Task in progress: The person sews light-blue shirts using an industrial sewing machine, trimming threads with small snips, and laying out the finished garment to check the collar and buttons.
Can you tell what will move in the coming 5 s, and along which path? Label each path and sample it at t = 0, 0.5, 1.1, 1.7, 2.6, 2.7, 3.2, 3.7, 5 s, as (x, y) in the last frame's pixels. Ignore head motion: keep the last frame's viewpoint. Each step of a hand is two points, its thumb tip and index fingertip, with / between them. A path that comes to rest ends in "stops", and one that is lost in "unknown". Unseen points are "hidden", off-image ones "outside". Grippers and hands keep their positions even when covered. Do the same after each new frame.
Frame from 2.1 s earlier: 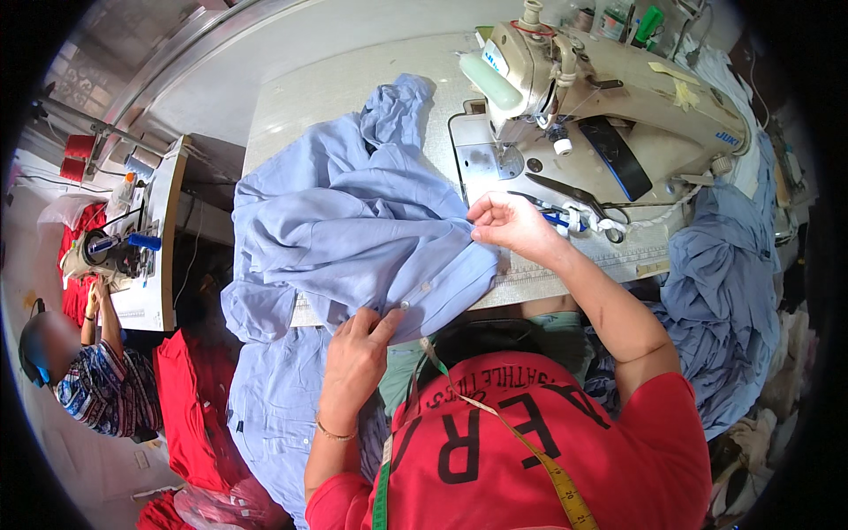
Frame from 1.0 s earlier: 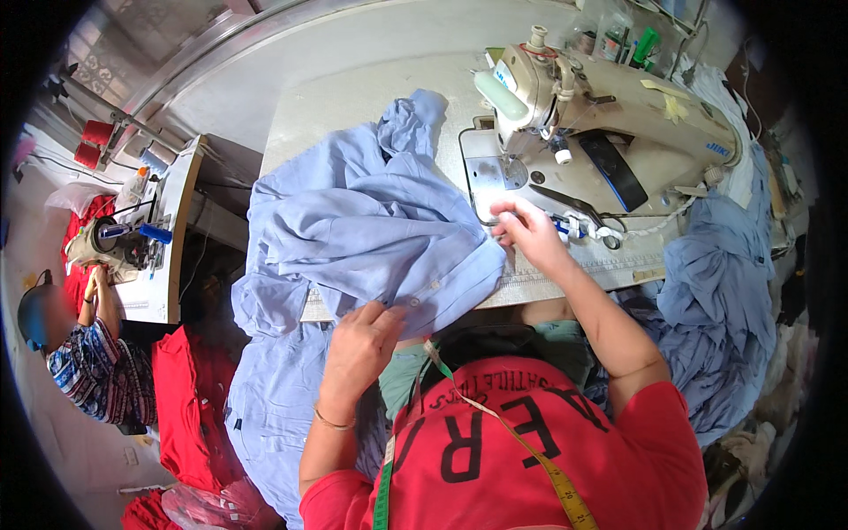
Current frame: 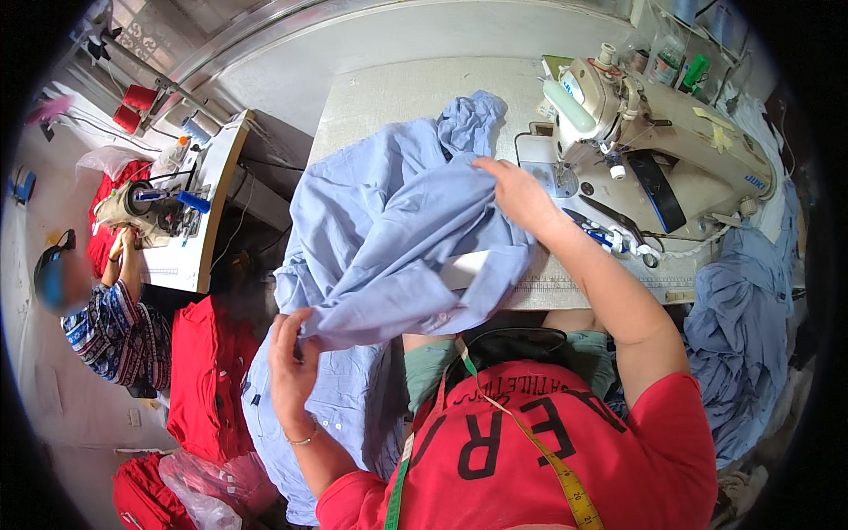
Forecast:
light-blue button shirt: (398, 238) (325, 339) (367, 208) (402, 238) (400, 232) (406, 231) (404, 241) (404, 244) (168, 408)
left hand: (309, 340)/(307, 319) (110, 393)/(98, 382) (143, 109)/(151, 82) (386, 249)/(373, 225) (345, 153)/(347, 143) (404, 191)/(399, 174) (303, 319)/(303, 312) (290, 324)/(308, 306) outside
right hand: (501, 184)/(478, 163) (523, 317)/(495, 289) outside (501, 176)/(479, 154) (475, 284)/(467, 242) (478, 284)/(472, 241) (544, 251)/(560, 217) (546, 236)/(553, 229) (180, 263)/(181, 250)

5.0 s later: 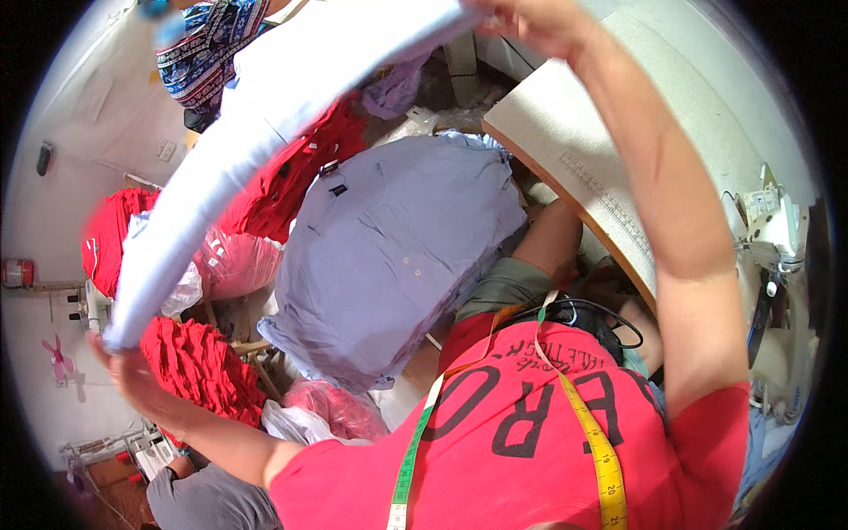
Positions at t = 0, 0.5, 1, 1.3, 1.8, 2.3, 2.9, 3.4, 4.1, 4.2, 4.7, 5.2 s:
light-blue button shirt: (252, 126) (385, 245) (399, 234) (398, 239) (403, 234) stops
left hand: (119, 356)/(99, 334) (290, 384)/(293, 382) (390, 312)/(380, 306) (437, 301)/(432, 292) (436, 352)/(432, 350) (467, 324)/(447, 316) (440, 175)/(440, 172) (457, 236)/(451, 222) (599, 226)/(600, 213) (637, 280)/(646, 256) (436, 223)/(411, 202) (567, 299)/(577, 281)
right hand: outside (514, 188)/(511, 188) (515, 225)/(509, 199) (518, 237)/(509, 216) (578, 289)/(572, 268) (659, 400)/(664, 375) (699, 475)/(707, 466) (721, 418)/(728, 406) (699, 385)/(701, 375) (689, 384)/(693, 371) (693, 355)/(696, 339) (726, 414)/(732, 402)

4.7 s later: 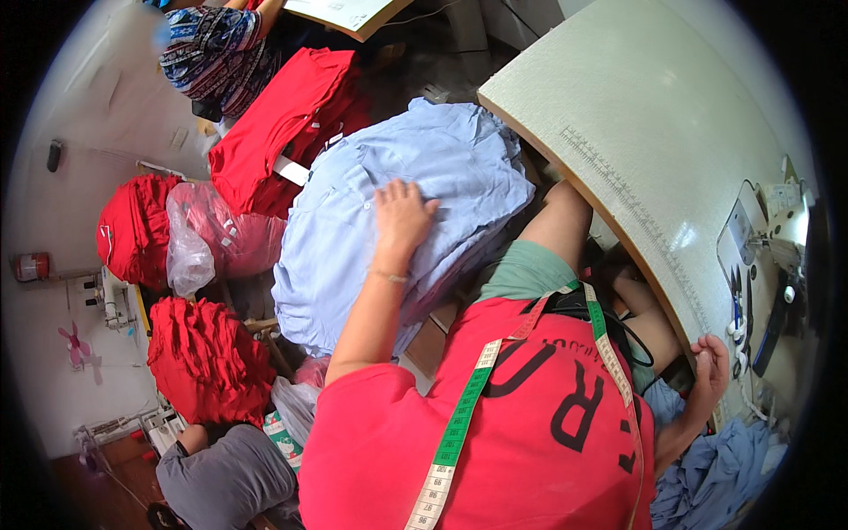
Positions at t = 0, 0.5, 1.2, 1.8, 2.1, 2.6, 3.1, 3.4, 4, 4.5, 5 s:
bundle of light-blue shirts: (729, 464) (729, 464) (729, 464) hidden hidden hidden (761, 434) (794, 248) (790, 385) outside outside
left hand: (436, 203)/(411, 183) (565, 285)/(578, 267) (688, 290)/(688, 271) (694, 332)/(698, 322) (704, 404)/(721, 395) (718, 466)/(728, 467) unknown
right hand: (702, 354)/(707, 336) (732, 421)/(740, 409) outside unknown

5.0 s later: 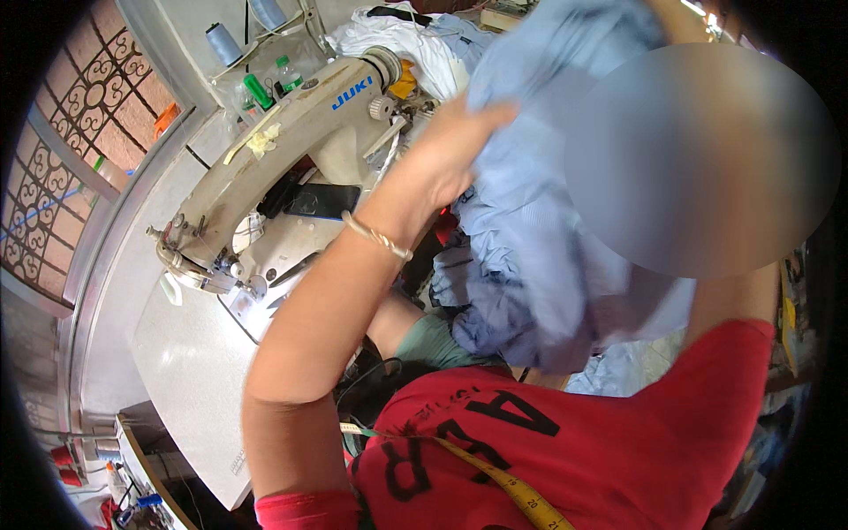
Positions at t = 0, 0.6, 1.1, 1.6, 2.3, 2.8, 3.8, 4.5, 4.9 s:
bundle of light-blue shirts: (556, 185) (500, 210) stops
light-blue button shirt: hidden (520, 250) (505, 280) (258, 403) (159, 411) (152, 496) (238, 398) (230, 408) (210, 440)
left hand: (517, 106)/(518, 100) (485, 240)/(484, 246) (463, 281)/(455, 204) (159, 451)/(147, 420) (160, 501)/(133, 477) (68, 410)/(66, 401) (254, 475)/(242, 481) (249, 473)/(242, 479) (233, 516)/(233, 521)
right hand: (615, 88)/(605, 65) (524, 307)/(519, 269) (520, 339)/(494, 312) (382, 306)/(329, 289) (208, 293)/(179, 313) (281, 515)/(266, 529) (188, 358)/(182, 363) (155, 326)/(147, 327) (125, 338)/(117, 333)

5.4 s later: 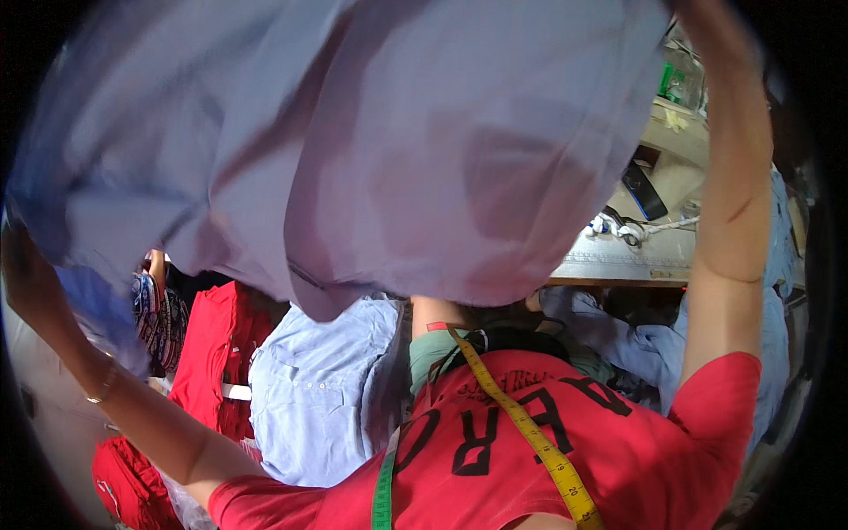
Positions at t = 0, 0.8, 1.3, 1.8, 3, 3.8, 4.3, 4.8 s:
light-blue button shirt: (384, 152) (539, 163) (468, 259) (459, 245) (493, 244) stops

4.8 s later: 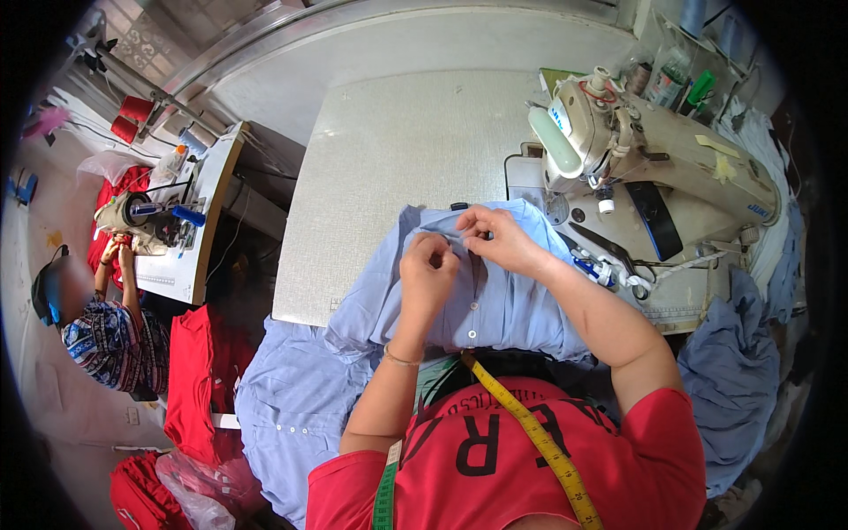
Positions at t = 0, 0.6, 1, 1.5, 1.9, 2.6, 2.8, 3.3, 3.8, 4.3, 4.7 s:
left hand: (449, 251)/(445, 250) (262, 296)/(262, 297) (275, 304)/(281, 297) (415, 256)/(412, 232) (422, 247)/(420, 241) (406, 222)/(410, 215) (404, 225)/(407, 217) (400, 226)/(405, 218) (395, 221)/(406, 219) (402, 229)/(410, 217) (412, 220)/(422, 214)
right hand: (467, 243)/(462, 230) (469, 239)/(465, 231) (469, 237)/(464, 228) (470, 247)/(458, 223) (466, 248)/(455, 217) (474, 250)/(461, 231) (477, 253)/(463, 245) (481, 254)/(472, 250) (483, 254)/(467, 233) (485, 256)/(468, 236) (482, 256)/(469, 246)

